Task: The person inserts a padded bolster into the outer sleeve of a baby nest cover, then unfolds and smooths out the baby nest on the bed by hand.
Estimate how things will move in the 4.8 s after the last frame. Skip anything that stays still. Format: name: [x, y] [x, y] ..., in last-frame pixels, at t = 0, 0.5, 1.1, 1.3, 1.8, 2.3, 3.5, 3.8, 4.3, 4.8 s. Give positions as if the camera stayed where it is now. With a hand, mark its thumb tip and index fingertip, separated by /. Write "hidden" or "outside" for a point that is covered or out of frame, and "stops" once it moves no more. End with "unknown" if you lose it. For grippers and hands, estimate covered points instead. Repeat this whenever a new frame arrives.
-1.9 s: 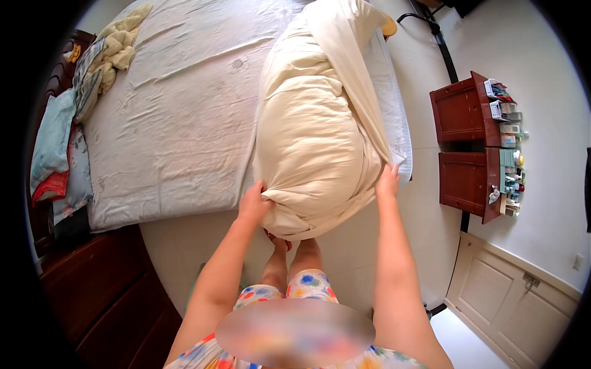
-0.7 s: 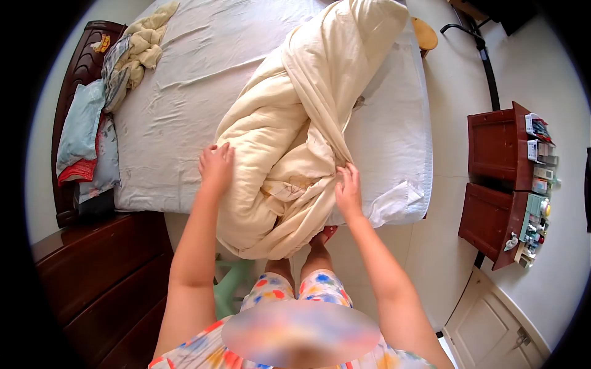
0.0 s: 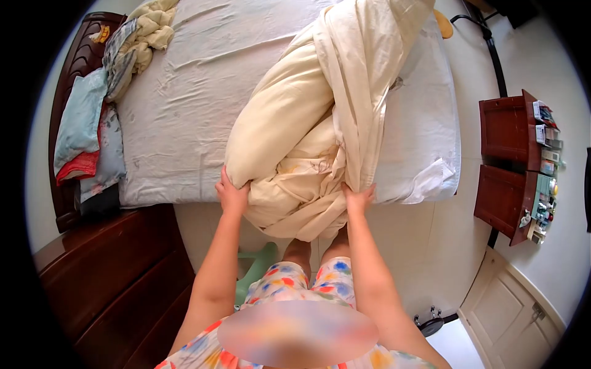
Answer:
cream padded quilt with cover: [319, 125] [318, 127] [412, 140] [388, 140] [397, 142] [388, 122] [392, 44] [382, 44] [383, 40] [376, 30]
left hand: [252, 185]/[221, 168] [260, 192]/[246, 179] [333, 199]/[340, 196] [298, 202]/[298, 194] [359, 196]/[376, 183] [310, 192]/[324, 176] [369, 58]/[349, 36] [363, 47]/[354, 22] [328, 55]/[335, 47] [371, 16]/outside
right hand: [342, 184]/[376, 185] [324, 202]/[348, 196] [490, 194]/[496, 185] [462, 199]/[468, 189] [405, 193]/[400, 178] [404, 175]/[407, 157] [382, 27]/[381, 23] [376, 13]/[375, 12] [427, 13]/[427, 16] [392, 14]/[395, 12]

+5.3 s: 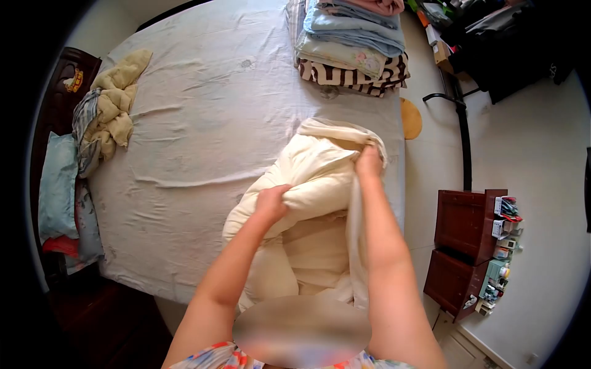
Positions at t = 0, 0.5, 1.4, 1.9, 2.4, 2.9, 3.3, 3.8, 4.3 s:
cream padded quilt with cover: [312, 217] [291, 205] [293, 226] [305, 241] [304, 261] [279, 312] [274, 349] [298, 335] [317, 276]
left hand: [283, 203]/[290, 187] [274, 221]/[268, 197] [248, 260]/[240, 239] [267, 277]/[264, 266] [259, 319]/[261, 312] [209, 338]/[214, 331] [222, 358]/[226, 352] [277, 368]/[282, 362] [332, 347]/[334, 336]
right hand: [365, 150]/[367, 143] [313, 187]/[309, 173] [346, 234]/[376, 223] [341, 287]/[352, 276] [350, 314]/[368, 305] [307, 351]/[321, 341] outside/[342, 365] outside/[376, 361] [376, 319]/[388, 308]

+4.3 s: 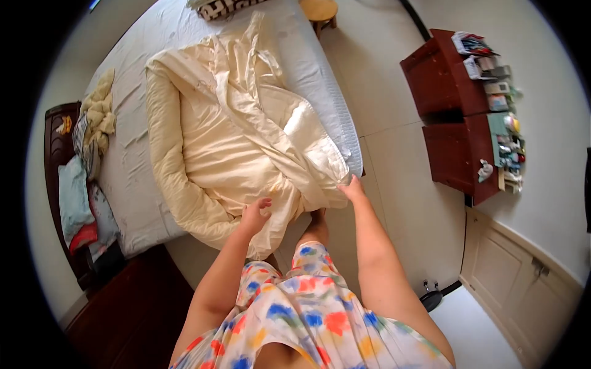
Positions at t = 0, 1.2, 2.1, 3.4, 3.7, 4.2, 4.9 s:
cream padded quilt with cover: [242, 140] [173, 256] [174, 267] [168, 239] [165, 229] [168, 215] [149, 236]
left hand: [270, 215]/[270, 201] [211, 276]/[196, 252] [188, 289]/[184, 266] [210, 295]/[204, 277] [167, 285]/[153, 274] [210, 302]/[197, 284] [178, 276]/[183, 262]
right hand: [337, 186]/[353, 174] [226, 298]/[223, 277] [231, 290]/[226, 274] [225, 274]/[205, 267] [204, 230]/[204, 223] [224, 199]/[220, 197] [220, 258]/[199, 236]

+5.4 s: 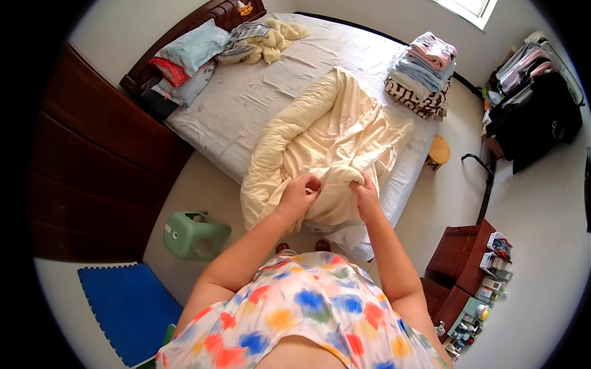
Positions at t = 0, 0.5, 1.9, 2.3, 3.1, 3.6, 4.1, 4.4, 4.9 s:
cream padded quilt with cover: [323, 146] [322, 145] [324, 152] [323, 155] [320, 153] [323, 152] [327, 149] [325, 149] [332, 163]
left hand: [319, 192]/[320, 185] [322, 190]/[317, 184] [322, 188]/[320, 184] [304, 182]/[305, 177] [312, 201]/[311, 189] [287, 178]/[280, 177] [275, 177]/[267, 177] [285, 197]/[275, 197] [330, 236]/[329, 235]
right hand: [350, 182]/[348, 173] [344, 187]/[343, 179] [324, 205]/[328, 183] [324, 203]/[323, 191] [322, 200]/[323, 189] [342, 203]/[343, 191] [330, 193]/[334, 192] [354, 176]/[356, 174] [354, 211]/[333, 224]

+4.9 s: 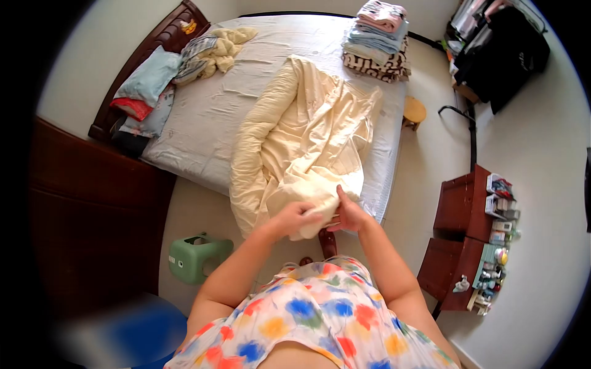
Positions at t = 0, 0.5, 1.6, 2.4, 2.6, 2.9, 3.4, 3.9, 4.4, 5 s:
cream padded quilt with cover: [303, 146] [303, 178] [317, 152] [315, 152] [316, 150] [315, 151] [330, 148] [327, 153] [315, 150] [285, 152]
left hand: [320, 217]/[320, 218] [344, 254]/[339, 245] [327, 244]/[333, 236] [342, 245]/[343, 239] [340, 246]/[340, 240] [338, 247]/[338, 242] [359, 245]/[357, 235] [369, 249]/[367, 238] [328, 226]/[328, 218] [221, 213]/[217, 202]
right hand: [338, 187]/[322, 206] [354, 262]/[356, 250] [356, 188]/[353, 190] [338, 188]/[337, 192] [353, 174]/[355, 176] [362, 186]/[365, 194] [387, 165]/[390, 156] [393, 193]/[391, 182] [382, 202]/[378, 186] [316, 195]/[315, 178]

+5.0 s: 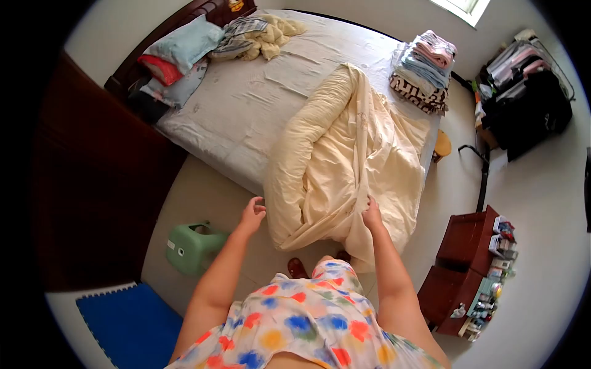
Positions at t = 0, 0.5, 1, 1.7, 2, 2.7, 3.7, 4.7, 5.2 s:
cream padded quilt with cover: [344, 161] [344, 143] [339, 148] [313, 138] [313, 137] [307, 131] [298, 120] [298, 113] [287, 108]
left hand: [265, 213]/[261, 199] [297, 176]/[289, 156] [286, 173]/[281, 158] [234, 131]/[235, 118] [245, 140]/[250, 126] [245, 136]/[249, 130] [251, 117]/[259, 111] [261, 109]/[270, 102] [234, 95]/[241, 89]
right hand: [366, 211]/[368, 194] [333, 200]/[340, 189] [322, 191]/[333, 182] [294, 174]/[311, 173] [296, 162]/[310, 165] [279, 153]/[289, 142] [278, 158]/[292, 146] [273, 130]/[283, 118] [271, 131]/[282, 123]

